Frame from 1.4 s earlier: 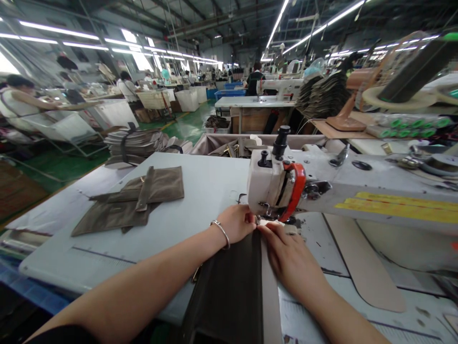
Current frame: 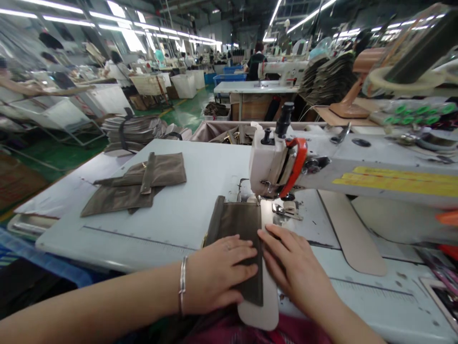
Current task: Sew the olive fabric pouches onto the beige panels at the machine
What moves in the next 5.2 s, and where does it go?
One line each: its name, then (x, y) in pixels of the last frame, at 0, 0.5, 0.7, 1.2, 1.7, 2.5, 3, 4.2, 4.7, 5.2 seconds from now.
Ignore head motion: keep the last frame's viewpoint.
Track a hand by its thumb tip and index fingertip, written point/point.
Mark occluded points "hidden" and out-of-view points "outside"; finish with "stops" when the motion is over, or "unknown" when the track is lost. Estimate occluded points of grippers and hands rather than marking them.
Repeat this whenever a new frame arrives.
olive fabric pouch: (236, 239) (238, 239) (234, 259) (236, 257) (236, 228) (236, 196) (237, 182) (240, 174) hidden hidden
beige rounded panel: (268, 282) (268, 284) (268, 279) (269, 276) (268, 255) (264, 217) (261, 209) hidden hidden hidden
beige rounded panel: (354, 234) (354, 234) (354, 234) (354, 234) (354, 234) (354, 234) (354, 234) (354, 234) (362, 250) (262, 267)
left hand: (249, 290)/(260, 263) (243, 265)/(255, 255) (254, 228)/(260, 213) (254, 224)/(260, 212) (248, 287)/(258, 276) (251, 233)/(256, 232) (253, 211)/(257, 210) (245, 201)/(244, 196) unknown
right hand: (269, 251)/(259, 232) (268, 254)/(260, 235) (268, 253)/(261, 235) (269, 247)/(260, 231) (269, 247)/(260, 229) (268, 247)/(261, 228) (266, 230)/(260, 214) (349, 249)/(333, 235) (358, 249)/(359, 232) (278, 278)/(275, 254)

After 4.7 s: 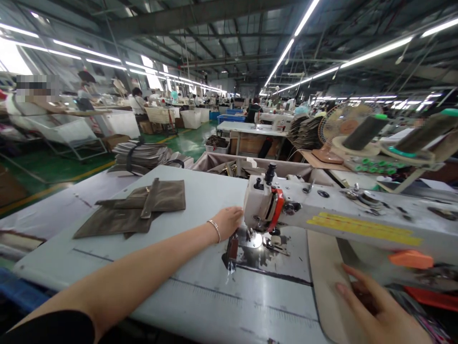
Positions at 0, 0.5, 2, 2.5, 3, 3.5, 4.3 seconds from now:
olive fabric pouch: (165, 196) (165, 196) (182, 203) (207, 261) (216, 300) (220, 295) (226, 288)
beige rounded panel: (336, 287) (251, 301) hidden (248, 299) (256, 303) (258, 294) (259, 297)
right hand: (338, 289)/(340, 272) (267, 320)/(264, 292) unknown

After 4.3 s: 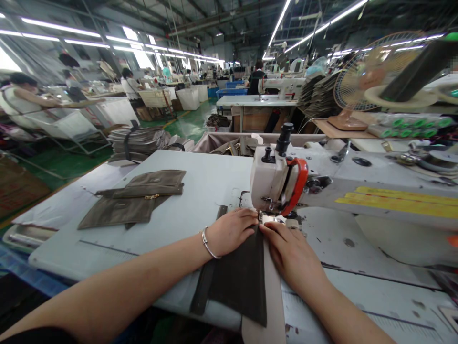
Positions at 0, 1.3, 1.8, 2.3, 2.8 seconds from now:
olive fabric pouch: (236, 272) (238, 242) (238, 230) (236, 214) (237, 198)
beige rounded panel: (273, 290) (269, 259) (269, 244) (268, 233) (266, 224)
left hand: (257, 233)/(262, 226) (256, 303)/(263, 295) (254, 292)/(262, 284) (256, 262)/(262, 257) (257, 239)/(257, 237)
right hand: (272, 244)/(261, 229) (279, 289)/(264, 268) (278, 288)/(264, 266) (277, 278)/(264, 258) (270, 253)/(262, 236)

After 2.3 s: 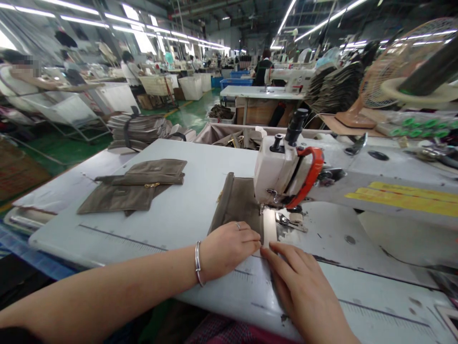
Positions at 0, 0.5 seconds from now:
olive fabric pouch: (238, 205) (239, 190)
beige rounded panel: (269, 226) (267, 218)
left hand: (256, 254)/(261, 250) (257, 231)/(257, 230)
right hand: (275, 270)/(263, 250) (270, 246)/(263, 229)

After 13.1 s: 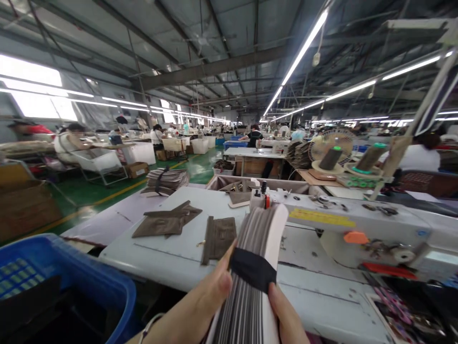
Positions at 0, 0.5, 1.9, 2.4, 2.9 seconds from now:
bundle of beige panels: (252, 272) (295, 304) outside outside outside
black fabric tie strap: (253, 269) (294, 323) outside outside hidden
left hand: (231, 268)/(242, 244) (267, 316)/(284, 299) outside outside outside

